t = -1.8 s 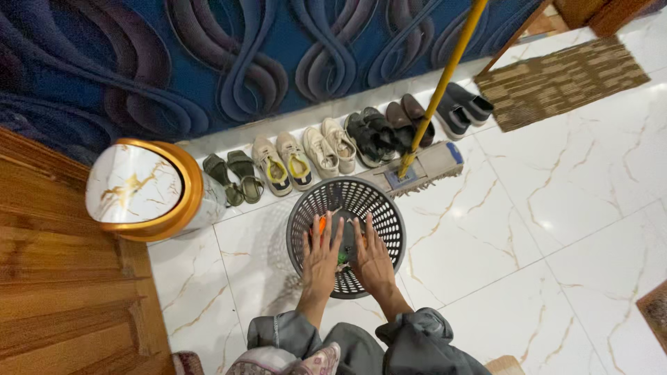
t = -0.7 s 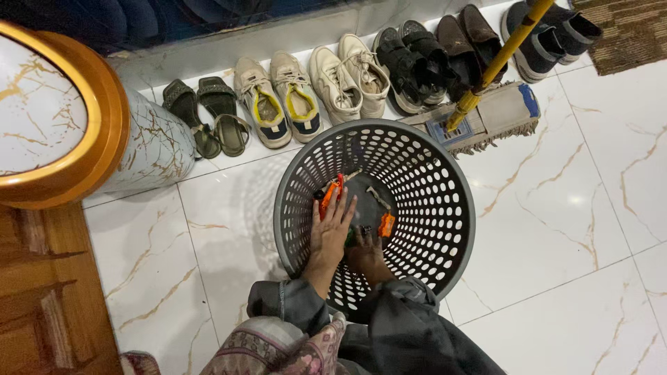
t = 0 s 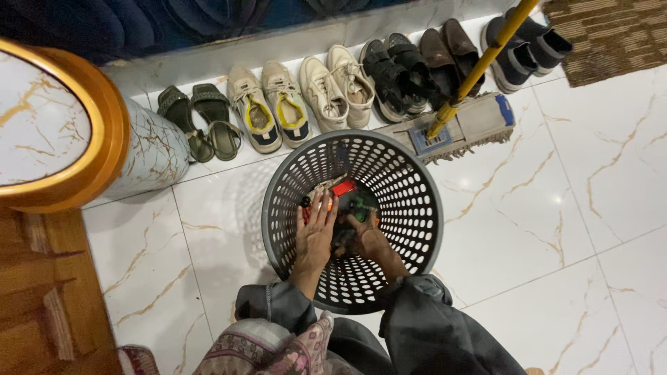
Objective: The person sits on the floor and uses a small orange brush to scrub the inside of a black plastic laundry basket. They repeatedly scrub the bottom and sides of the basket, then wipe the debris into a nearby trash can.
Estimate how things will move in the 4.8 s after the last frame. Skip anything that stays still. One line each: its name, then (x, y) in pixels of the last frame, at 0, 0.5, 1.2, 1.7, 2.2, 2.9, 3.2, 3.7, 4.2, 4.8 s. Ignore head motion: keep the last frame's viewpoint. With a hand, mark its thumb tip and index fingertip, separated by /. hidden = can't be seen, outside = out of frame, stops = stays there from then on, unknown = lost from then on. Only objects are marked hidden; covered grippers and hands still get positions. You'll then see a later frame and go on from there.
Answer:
green crumpled item: (360, 211) (375, 214) (587, 280) outside hidden hidden hidden hidden hidden hidden
left hand: (321, 235)/(335, 197) (337, 245)/(344, 185) (359, 217)/(400, 135) (384, 213)/(421, 132) (401, 214)/(418, 146) (399, 352)/(485, 258) outside unknown
right hand: (355, 248)/(354, 237) (355, 229)/(362, 204) (451, 215)/(442, 173) (532, 234)/(479, 183) (453, 283)/(590, 149) outside unknown

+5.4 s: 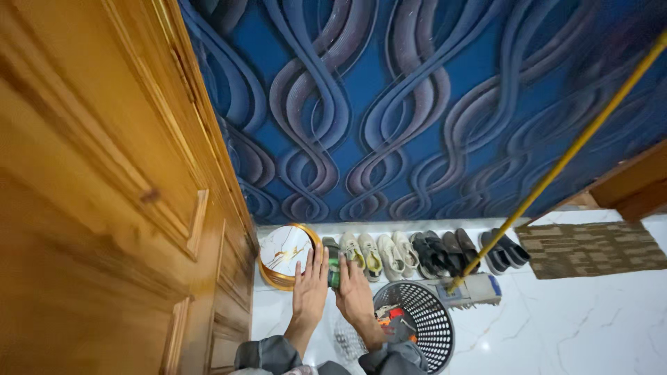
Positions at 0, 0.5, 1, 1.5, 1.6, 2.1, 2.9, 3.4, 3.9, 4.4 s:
green crumpled item: (333, 273) (322, 248) (315, 242) hidden hidden hidden hidden hidden hidden hidden
left hand: (320, 277)/(324, 248) (316, 268)/(312, 239) (313, 268)/(308, 247) (310, 265)/(303, 248) (312, 267)/(302, 248) (311, 261)/(309, 234) (326, 281)/(327, 248) (366, 308)/(367, 270) (427, 321)/(430, 282) (455, 339)/(470, 300)
right hand: (337, 288)/(343, 255) (323, 255)/(325, 235) (316, 252)/(315, 235) (314, 263)/(314, 239) (316, 263)/(317, 239) (316, 264)/(325, 233) (330, 291)/(350, 258) (376, 314)/(405, 287) (438, 328)/(469, 299) (474, 339)/(504, 309)

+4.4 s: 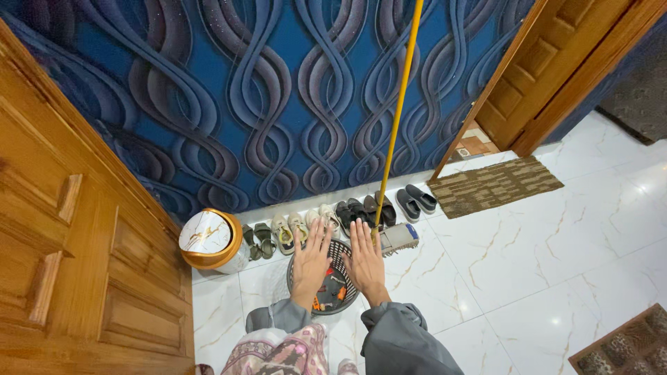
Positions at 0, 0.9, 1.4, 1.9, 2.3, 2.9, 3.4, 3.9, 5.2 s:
left hand: (331, 260)/(330, 224) (325, 282)/(329, 241) (327, 275)/(326, 246) (328, 271)/(326, 246) (341, 284)/(339, 262) (324, 296)/(323, 284) (320, 308)/(318, 293) (320, 306)/(318, 294) (340, 261)/(337, 248)
right hand: (342, 254)/(354, 223) (354, 261)/(358, 229) (353, 264)/(352, 233) (352, 258)/(345, 228) (360, 261)/(348, 242) (340, 286)/(333, 271) (331, 294)/(319, 287) (333, 297)/(331, 293) (343, 263)/(341, 241)

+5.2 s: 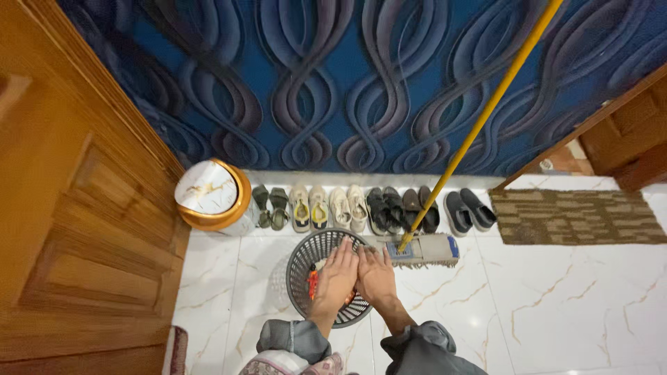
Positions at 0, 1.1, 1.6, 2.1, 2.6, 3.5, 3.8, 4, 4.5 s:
long orange plastic item: hidden hidden (303, 330) (179, 336) (169, 313) (146, 221) (140, 196) (152, 185) (209, 167)
left hand: (352, 266)/(354, 250) (350, 307)/(356, 270) (307, 285)/(313, 251) (240, 286)/(252, 252) (234, 276)/(241, 241) (219, 233)/(223, 201) (212, 224)/(212, 191) (217, 219)/(217, 188) (235, 224)/(238, 193)
right hand: (355, 273)/(362, 244) (361, 306)/(366, 269) (316, 286)/(321, 250) (247, 296)/(257, 256) (238, 281)/(243, 242) (224, 239)/(230, 208) (212, 231)/(215, 199) (217, 225)/(224, 197) (249, 208)/(253, 190)

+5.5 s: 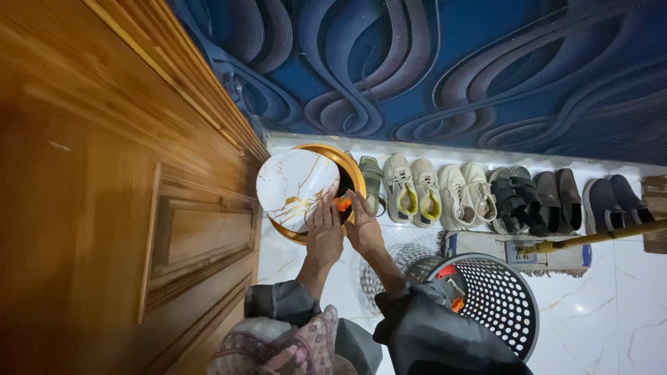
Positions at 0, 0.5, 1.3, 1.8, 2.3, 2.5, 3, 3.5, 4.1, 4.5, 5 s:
white marble-patterned trash can lid: (297, 189) (304, 188) (288, 205) stops
left hand: (337, 228)/(331, 203) (336, 233)/(333, 203) (336, 281)/(354, 235) outside/(372, 347) outside outside outside outside outside outside outside
right hand: (348, 225)/(352, 193) (347, 232)/(363, 193) (356, 296)/(391, 252) outside outside outside outside outside outside outside outside

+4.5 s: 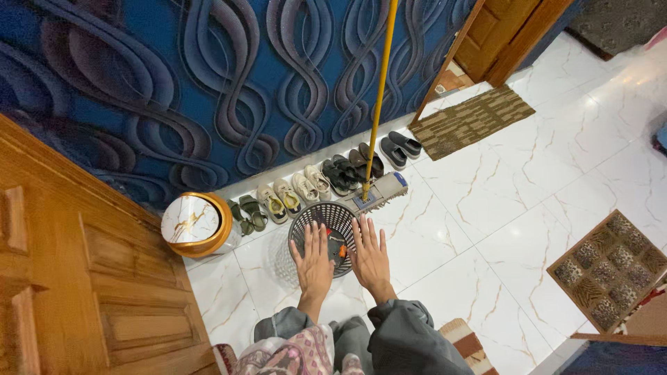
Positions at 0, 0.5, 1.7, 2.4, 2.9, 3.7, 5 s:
red rectangular plastic item: (328, 232) (328, 232) (328, 232) (328, 232) (328, 234) (327, 236) (338, 215)
left hand: (335, 263)/(321, 226) (334, 261)/(323, 229) (326, 258)/(325, 246) (322, 263)/(319, 251) (320, 259)/(318, 249) (324, 249)/(315, 227) (330, 218)/(329, 202)
right hand: (347, 249)/(355, 220) (353, 246)/(349, 218) (334, 250)/(328, 241) (331, 253)/(322, 240) (335, 256)/(330, 247) (328, 243)/(328, 242) (344, 219)/(339, 197)

